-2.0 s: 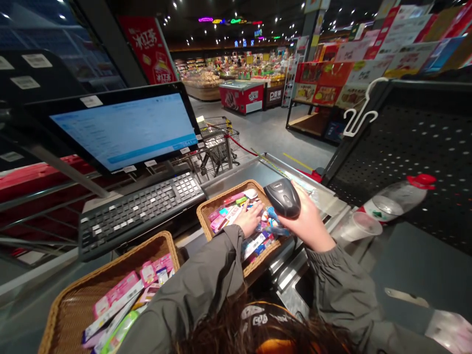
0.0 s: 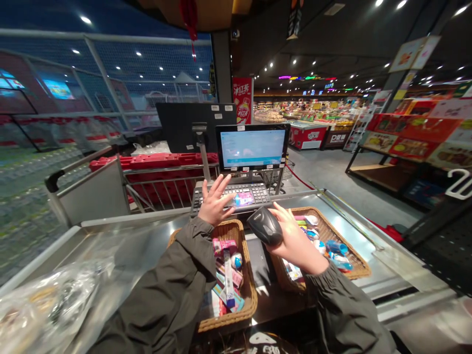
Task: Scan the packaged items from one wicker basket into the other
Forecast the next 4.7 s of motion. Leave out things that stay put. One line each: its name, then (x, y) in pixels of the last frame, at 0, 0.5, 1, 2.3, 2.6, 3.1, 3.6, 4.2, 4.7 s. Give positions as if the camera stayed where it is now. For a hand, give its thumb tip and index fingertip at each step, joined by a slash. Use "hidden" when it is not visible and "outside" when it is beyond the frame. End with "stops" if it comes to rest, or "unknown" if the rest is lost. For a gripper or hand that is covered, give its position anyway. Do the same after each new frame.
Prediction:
black handheld barcode scanner: (265, 226) (266, 227) (261, 224) (269, 231) (322, 230) (367, 233) (367, 229) (367, 228) (318, 229)
small pink candy bottle with blue cap: (244, 199) (244, 200) (231, 210) (226, 243) stops
white egg-shaped candy: (310, 220) (310, 220) (310, 220) (310, 220) (310, 220) (310, 220) (310, 220) (311, 210) (281, 193)
left hand: (235, 206)/(235, 198) (235, 207)/(235, 199) (224, 218)/(224, 210) (220, 236)/(222, 228) (261, 231)/(262, 224) (308, 222)/(308, 217) (314, 218)/(311, 220) (310, 204)/(311, 209) (275, 187)/(275, 192)
right hand: (271, 243)/(259, 219) (271, 243)/(260, 219) (265, 240)/(256, 220) (269, 247)/(266, 224) (314, 243)/(321, 217) (357, 242)/(366, 221) (361, 237)/(366, 217) (358, 236)/(364, 217) (318, 242)/(313, 218)

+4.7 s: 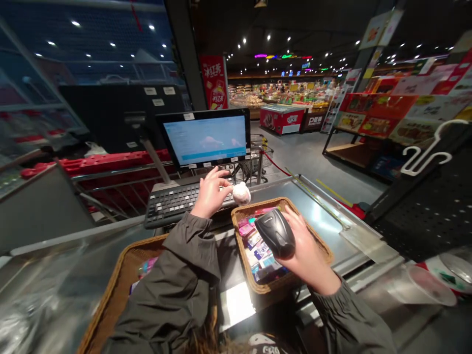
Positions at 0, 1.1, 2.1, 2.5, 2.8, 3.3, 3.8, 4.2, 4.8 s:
black handheld barcode scanner: (275, 233) (199, 271) (198, 263) (208, 261) (220, 258) (298, 237) (316, 234) (314, 229) (256, 236)
white egg-shaped candy: (241, 193) (162, 219) (169, 249) (192, 281) (199, 308) stops
long white candy pack with blue end: hidden hidden hidden hidden hidden hidden hidden (284, 249) (227, 197)
left hand: (231, 188)/(232, 193) (146, 214)/(151, 219) (160, 244)/(163, 249) (186, 270)/(188, 275) (197, 287)/(196, 292) (242, 267)/(240, 262) (272, 274)/(272, 264) (278, 258)/(276, 253) (208, 210)/(215, 207)
right hand: (275, 248)/(270, 221) (206, 293)/(191, 267) (200, 283)/(192, 261) (211, 282)/(203, 258) (223, 277)/(216, 248) (287, 252)/(296, 221) (308, 247)/(313, 221) (306, 242)/(312, 215) (257, 253)/(252, 224)

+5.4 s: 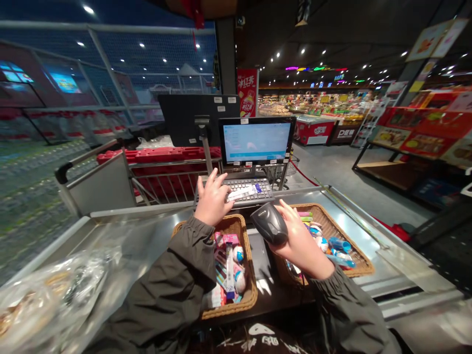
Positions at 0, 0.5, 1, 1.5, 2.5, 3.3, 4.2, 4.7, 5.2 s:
black handheld barcode scanner: (269, 224) (262, 226) (262, 225) (240, 232) (210, 260) (333, 231) (339, 220) (347, 225) (298, 223)
long white candy pack with blue end: (245, 192) (240, 193) (237, 194) (220, 210) (198, 251) (198, 251) (198, 251) (198, 251) hidden
long white candy pack with blue end: hidden hidden hidden hidden hidden hidden hidden (307, 210) (274, 193)
left hand: (231, 200)/(231, 197) (223, 202)/(223, 198) (220, 205)/(219, 201) (204, 223)/(203, 219) (186, 278)/(184, 273) (292, 237)/(289, 232) (300, 235)/(300, 231) (295, 214)/(294, 218) (257, 195)/(256, 200)
right hand: (274, 240)/(265, 220) (267, 243)/(257, 224) (265, 241)/(257, 220) (244, 249)/(235, 230) (219, 279)/(207, 253) (326, 243)/(330, 219) (331, 230)/(336, 211) (337, 234)/(345, 215) (297, 237)/(296, 212)

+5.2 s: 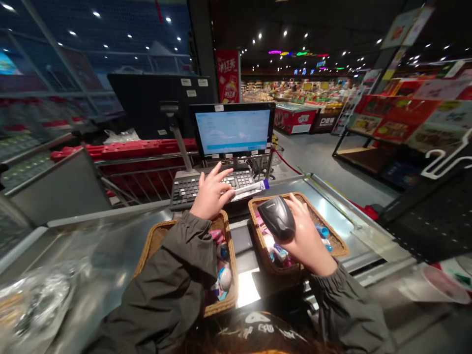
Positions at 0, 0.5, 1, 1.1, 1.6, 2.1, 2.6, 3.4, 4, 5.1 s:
black handheld barcode scanner: (277, 218) (248, 225) (239, 229) (239, 229) (233, 228) (218, 229) (211, 229) (290, 212) (320, 210) (315, 209)
long white candy pack with blue end: (251, 189) (230, 189) (223, 192) (221, 192) (213, 201) (197, 231) (192, 244) (184, 247) stops
left hand: (234, 191)/(233, 197) (206, 196)/(207, 201) (196, 199)/(198, 205) (195, 200)/(197, 205) (186, 208)/(189, 213) (174, 237)/(176, 242) (178, 245)/(182, 245) (247, 229)/(247, 222) (269, 227)/(270, 217) (276, 212)/(276, 206)
right hand: (276, 232)/(274, 207) (252, 242)/(243, 218) (242, 247)/(234, 221) (241, 247)/(234, 221) (236, 246)/(228, 223) (220, 246)/(213, 225) (212, 246)/(207, 225) (281, 224)/(289, 199) (310, 222)/(319, 198) (309, 221)/(314, 199)

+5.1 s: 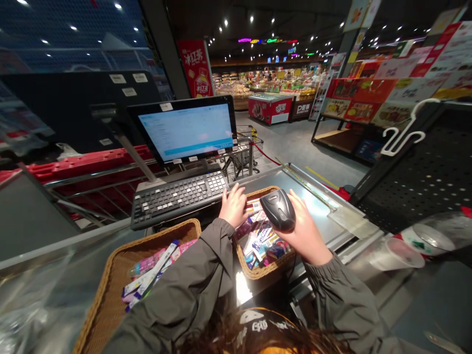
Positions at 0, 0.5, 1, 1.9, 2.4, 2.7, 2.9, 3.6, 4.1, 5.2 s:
black handheld barcode scanner: (277, 209) (237, 223) (198, 237) (198, 242) (184, 250) (175, 254) (167, 260) (187, 249) (251, 229) (288, 207)
long pink and yellow snack pack: (251, 208) (207, 192) (181, 198) (181, 200) (154, 223) (142, 245) (144, 261) (149, 265) (153, 267) (153, 267)
left hand: (247, 214)/(247, 206) (188, 208)/(186, 202) (157, 216)/(153, 209) (157, 219)/(152, 213) (134, 244)/(126, 238) (123, 264)/(117, 259) (129, 275)/(125, 270) (152, 267)/(151, 255) (224, 241)/(221, 229) (258, 230)/(256, 224)
right hand: (272, 223)/(275, 198) (238, 239)/(231, 215) (206, 254)/(189, 229) (205, 260)/(193, 233) (191, 269)/(178, 245) (180, 274)/(169, 250) (173, 278)/(161, 254) (190, 270)/(182, 245) (247, 246)/(249, 217) (282, 219)/(286, 199)

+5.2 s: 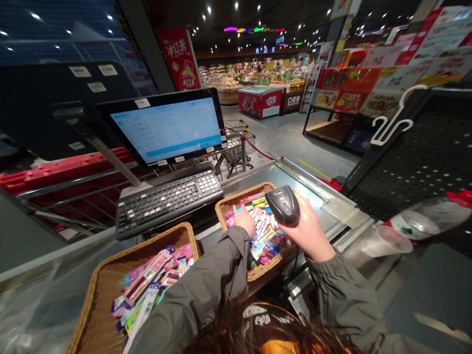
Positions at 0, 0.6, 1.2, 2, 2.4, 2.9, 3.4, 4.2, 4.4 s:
black handheld barcode scanner: (282, 206) (274, 215) (205, 241) (181, 262) (182, 262) (178, 268) (168, 273) (171, 291) (216, 260)
long pink and yellow snack pack: hidden (237, 204) (166, 211) (138, 225) (137, 229) (129, 269) (140, 333) outside hidden
left hand: (254, 229)/(252, 223) (230, 215)/(227, 209) (158, 225)/(158, 209) (130, 241)/(129, 223) (130, 247)/(129, 229) (120, 285)/(123, 265) (122, 353)/(134, 328) (129, 341)/(139, 312) (174, 299)/(181, 277)
right hand: (277, 219)/(281, 197) (267, 228)/(274, 202) (212, 260)/(200, 233) (188, 285)/(173, 254) (188, 286)/(174, 256) (182, 291)/(172, 263) (172, 295)/(162, 270) (176, 314)/(165, 281) (216, 281)/(212, 245)

